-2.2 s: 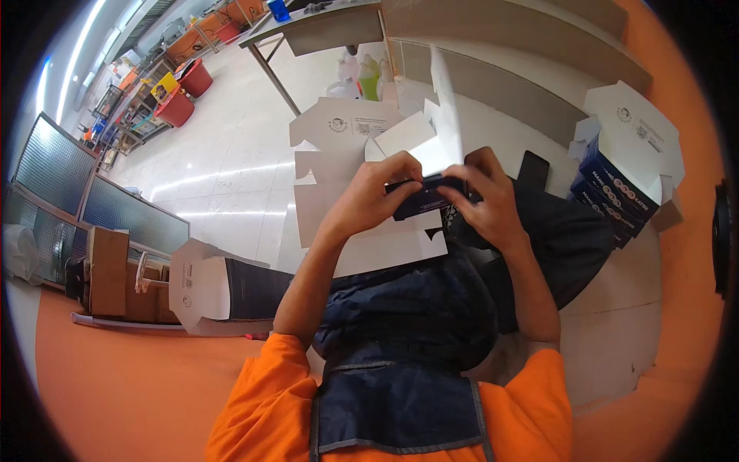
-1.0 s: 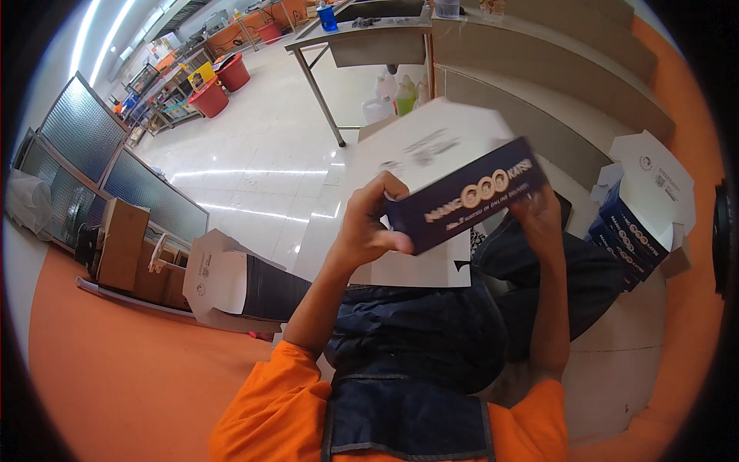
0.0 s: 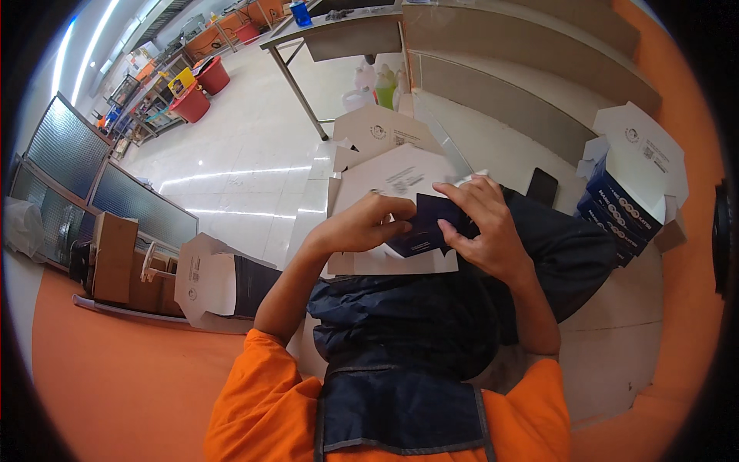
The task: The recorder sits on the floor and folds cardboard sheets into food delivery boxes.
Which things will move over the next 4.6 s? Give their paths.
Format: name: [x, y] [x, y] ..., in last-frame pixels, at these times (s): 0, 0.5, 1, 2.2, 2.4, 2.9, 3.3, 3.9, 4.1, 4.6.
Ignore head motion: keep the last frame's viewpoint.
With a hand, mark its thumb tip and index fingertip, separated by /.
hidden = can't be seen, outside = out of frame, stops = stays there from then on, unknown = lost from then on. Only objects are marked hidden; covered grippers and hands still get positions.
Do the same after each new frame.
navy and white cardboard food box: [418, 210] [418, 210] [418, 219] [415, 147] [415, 144] [433, 153] [456, 153] [440, 210] [436, 204] [443, 150]
left hand: [407, 231]/[410, 223] [416, 224]/[420, 209] [420, 231]/[427, 210] [417, 165]/[403, 145] [416, 165]/[403, 136] [436, 176]/[424, 151] [440, 189]/[440, 171] [330, 186]/[371, 185] [362, 207]/[385, 205] [427, 229]/[386, 186]
right hand: [446, 221]/[441, 189] [446, 230]/[440, 208] [437, 226]/[433, 213] [451, 209]/[458, 181] [453, 210]/[451, 186] [463, 205]/[462, 182] [471, 193]/[507, 157] [506, 157]/[486, 161] [495, 156]/[478, 167] [471, 258]/[491, 224]

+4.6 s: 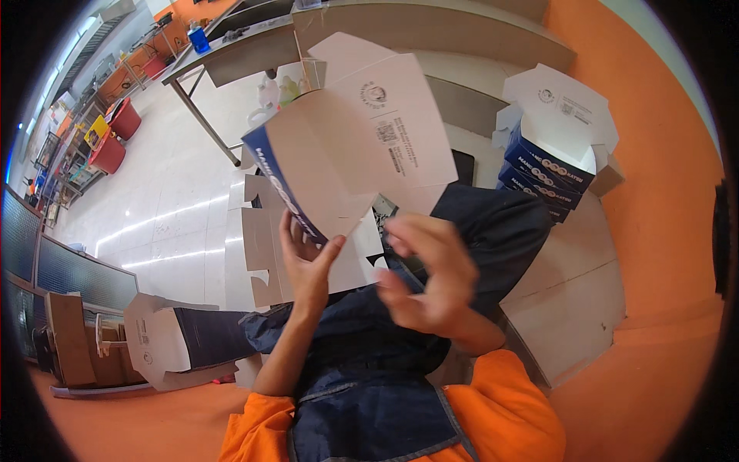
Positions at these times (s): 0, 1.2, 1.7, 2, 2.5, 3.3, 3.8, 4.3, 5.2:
navy and white cardboard food box: [341, 156] [569, 110] [563, 110] [562, 122] [559, 125] stops
navy, white and orange cardboard food box: [271, 248] [271, 248] [271, 248] [271, 248] [271, 248] [302, 223] [282, 214] [282, 214] [257, 233]
left hand: [341, 240]/[292, 206] [273, 267]/[247, 247] [273, 269]/[249, 248] [276, 269]/[252, 248] [270, 268]/[246, 246] [242, 273]/[244, 271] [265, 276]/[255, 267] [284, 262]/[274, 250] [275, 261]/[271, 258]
right hand: [384, 265]/[396, 227] [566, 131]/[563, 119] [556, 130]/[550, 118] [553, 143]/[551, 132] [542, 139]/[555, 139] [356, 222]/[364, 221] [317, 236]/[325, 222] [307, 246]/[320, 242] [523, 213]/[533, 205]

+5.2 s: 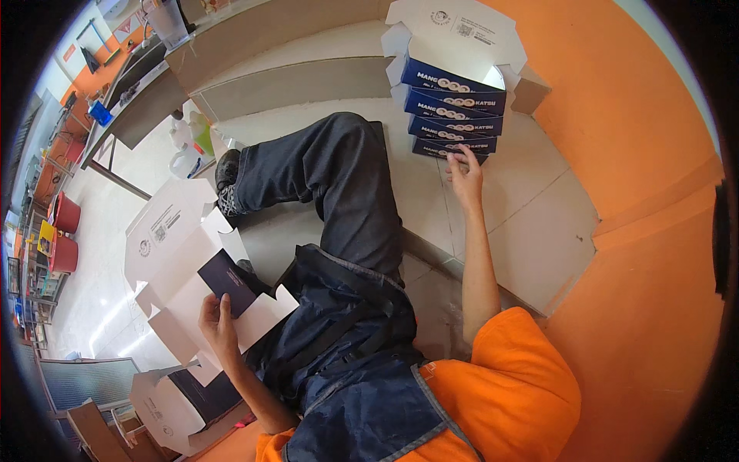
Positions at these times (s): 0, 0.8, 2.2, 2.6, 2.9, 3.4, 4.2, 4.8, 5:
navy, white and orange cardboard food box: [199, 277] [207, 269] [208, 269] [199, 280] [169, 304] [167, 272] [182, 269] [190, 238] [207, 233]
left hand: [225, 296]/[221, 295] [235, 291]/[233, 288] [236, 292]/[235, 290] [199, 300]/[195, 292] [183, 323]/[173, 316] [224, 273]/[201, 267] [238, 272]/[227, 278] [258, 279]/[244, 261] [248, 291]/[237, 275]
right hand: [449, 158]/[458, 146] [443, 120]/[456, 102] [432, 105]/[444, 88] [328, 217]/[327, 197] [295, 292]/[287, 268] [271, 275]/[252, 267] [279, 276]/[255, 258] [271, 289]/[259, 261] [283, 278]/[271, 243]

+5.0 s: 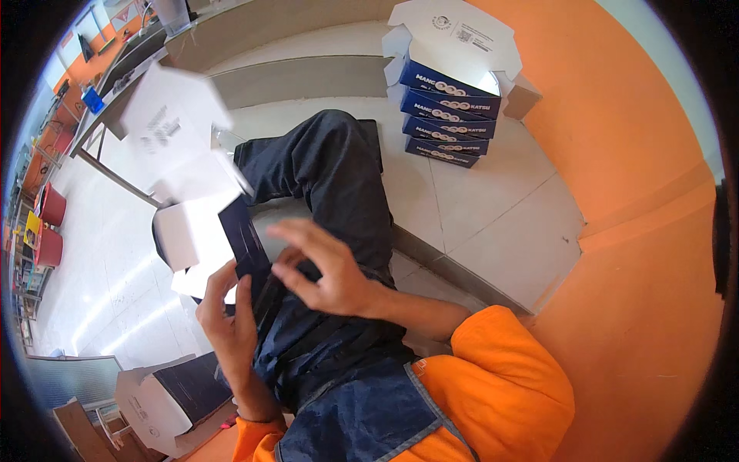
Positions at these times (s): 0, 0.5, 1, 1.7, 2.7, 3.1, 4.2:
navy, white and orange cardboard food box: [202, 219] [232, 270] [230, 272] [235, 284] [213, 264] [238, 269] [239, 274]
left hand: [243, 282]/[232, 264] [217, 310]/[208, 298] [218, 305]/[207, 311] [232, 301]/[215, 296] [213, 290]/[205, 287] [247, 294]/[240, 288] [254, 288]/[253, 270]
right hand: [281, 268]/[270, 230] [251, 279]/[232, 243] [248, 288]/[226, 267] [273, 314]/[239, 266] [261, 264]/[240, 226] [260, 265]/[245, 235] [267, 279]/[253, 267]

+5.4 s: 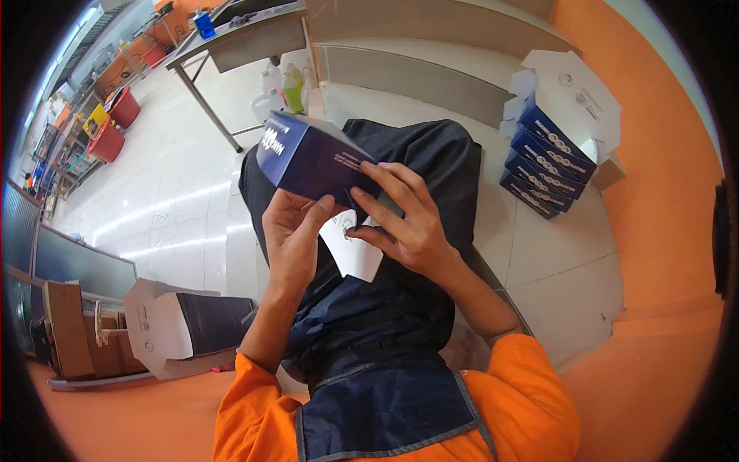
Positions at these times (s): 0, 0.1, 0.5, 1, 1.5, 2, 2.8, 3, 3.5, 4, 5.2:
navy, white and orange cardboard food box: [318, 167] [318, 167] [331, 165] [338, 175] [345, 174] [357, 173] [361, 223] [359, 203] [361, 206] [365, 204] [357, 208]
left hand: [323, 199]/[319, 184] [327, 201]/[322, 182] [339, 196]/[334, 177] [350, 209]/[345, 185] [348, 206]/[344, 186] [362, 223]/[364, 206] [324, 223]/[342, 220] [313, 219]/[331, 209] [322, 222]/[327, 207] [324, 221]/[327, 207] [310, 220]/[326, 209]
right hand: [359, 233]/[360, 195] [360, 232]/[361, 195] [364, 233]/[367, 204] [370, 222]/[373, 200] [373, 223]/[373, 203] [386, 206]/[402, 157] [398, 150]/[387, 156] [387, 166]/[385, 160] [386, 197]/[388, 193] [385, 193]/[385, 189] [479, 172]/[483, 163]

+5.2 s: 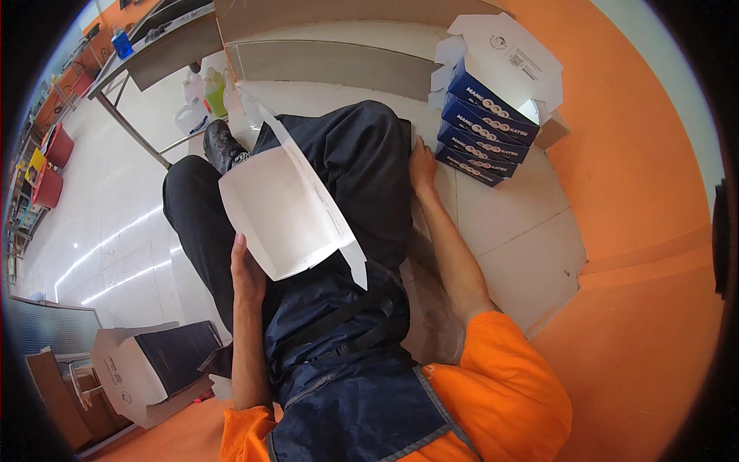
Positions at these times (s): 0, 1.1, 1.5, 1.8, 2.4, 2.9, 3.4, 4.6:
navy, white and orange cardboard food box: [286, 211] [306, 203] [315, 195] [307, 199] [236, 230] [181, 258] [184, 256] [197, 170]
black smartphone: hidden hidden [445, 113] [427, 100] [369, 144] [369, 145] [365, 146] [460, 148]
left hand: [240, 235]/[256, 218] [234, 246]/[246, 227] [263, 223]/[269, 209] [259, 226]/[266, 211] unknown
right hand: [413, 149]/[417, 138] [382, 142]/[384, 143] [442, 122]/[451, 104] [420, 115]/[416, 103] [394, 145]/[368, 137] [397, 144]/[368, 138] [392, 146]/[367, 141] [441, 127]/[432, 124]

